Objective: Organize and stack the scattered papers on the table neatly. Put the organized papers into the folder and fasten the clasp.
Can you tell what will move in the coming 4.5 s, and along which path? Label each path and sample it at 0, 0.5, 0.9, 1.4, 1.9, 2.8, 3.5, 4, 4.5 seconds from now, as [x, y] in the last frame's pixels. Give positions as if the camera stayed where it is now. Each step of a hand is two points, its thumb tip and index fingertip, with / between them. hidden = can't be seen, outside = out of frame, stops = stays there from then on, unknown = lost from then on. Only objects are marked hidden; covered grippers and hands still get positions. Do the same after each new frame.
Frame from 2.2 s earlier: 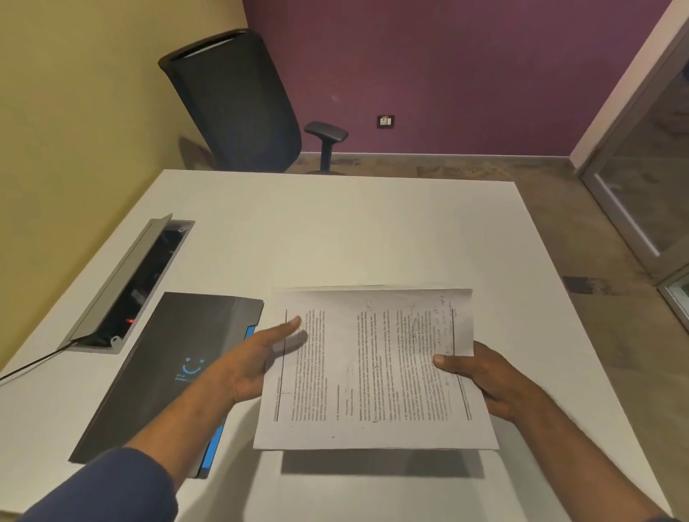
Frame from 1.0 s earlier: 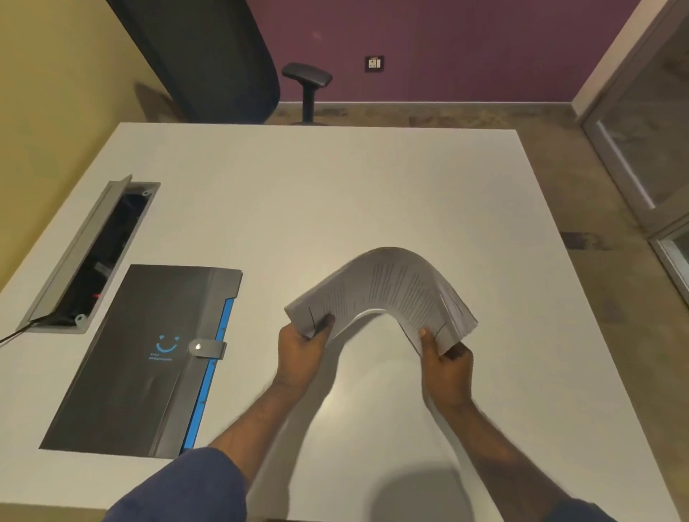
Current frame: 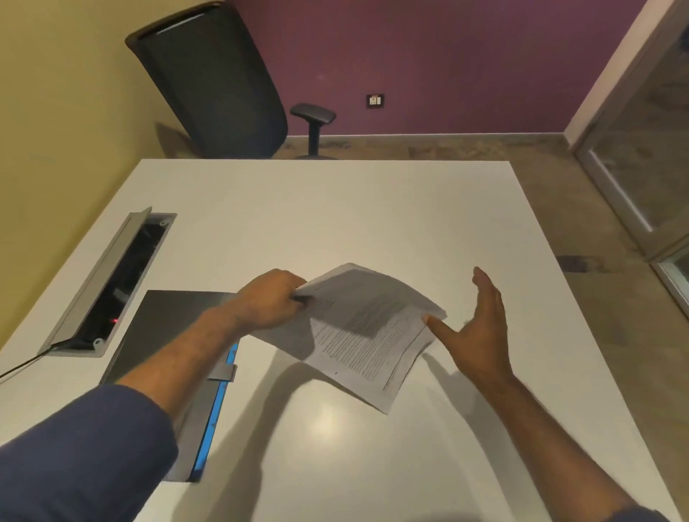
stack of printed white papers: [353, 328] [369, 342] [371, 336] [374, 325] [380, 335] [351, 368] [353, 337] [322, 341] [323, 346]
dark gray folder with blue smiley: [167, 328] [167, 328] [167, 328] [167, 328] [167, 328] [152, 380] [184, 373] [191, 373] [184, 372]
left hand: [300, 302]/[297, 310] [327, 283]/[333, 260] [335, 316]/[345, 300] [340, 332]/[350, 322] [335, 328]/[345, 343] [233, 380]/[213, 377] [288, 373]/[291, 381] [273, 371]/[238, 352] [262, 374]/[252, 349]
right hand: [425, 316]/[474, 271] [390, 327]/[396, 327] [401, 321]/[397, 302] [404, 348]/[402, 343] [403, 351]/[400, 341] [374, 373]/[369, 361] [371, 345]/[366, 334] [343, 341]/[340, 331] [344, 350]/[343, 340]

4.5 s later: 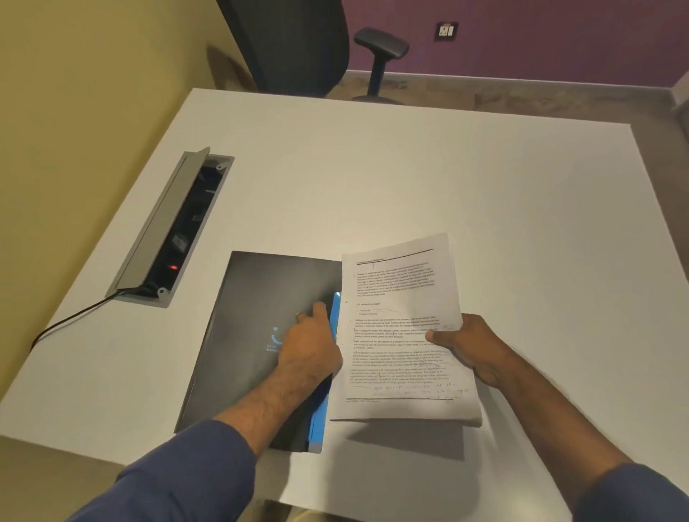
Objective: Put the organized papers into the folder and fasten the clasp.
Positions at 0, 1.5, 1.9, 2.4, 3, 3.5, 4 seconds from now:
stack of printed white papers: [401, 329] [361, 306] [339, 292] [347, 281] hidden hidden hidden
dark gray folder with blue smiley: [262, 344] [301, 362] [289, 354] [259, 338] [286, 322] [308, 323] [301, 319]
left hand: [332, 349]/[321, 321] [328, 327]/[332, 286] [340, 309]/[335, 261] [341, 314]/[343, 266] [369, 311]/[367, 289] [354, 344]/[350, 305] [355, 365]/[356, 310]
right hand: [425, 338]/[422, 325] [380, 298]/[377, 283] [328, 309]/[339, 290] [332, 298]/[337, 301] [362, 316]/[375, 306] [400, 330]/[399, 326] [366, 334]/[366, 320]

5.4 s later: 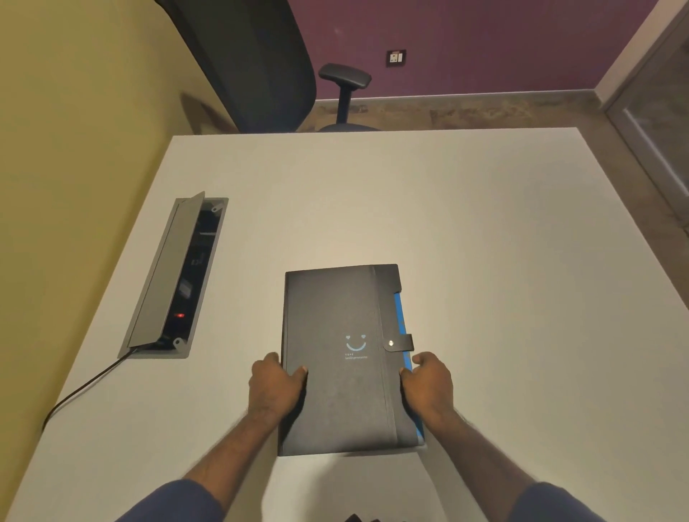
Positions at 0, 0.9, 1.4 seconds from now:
dark gray folder with blue smiley: [347, 357] [272, 337] [254, 350]
left hand: [303, 366]/[280, 369] [214, 347]/[204, 335] [198, 363]/[189, 353]
right hand: [404, 369]/[413, 361] [338, 355]/[337, 354] [315, 362]/[315, 358]

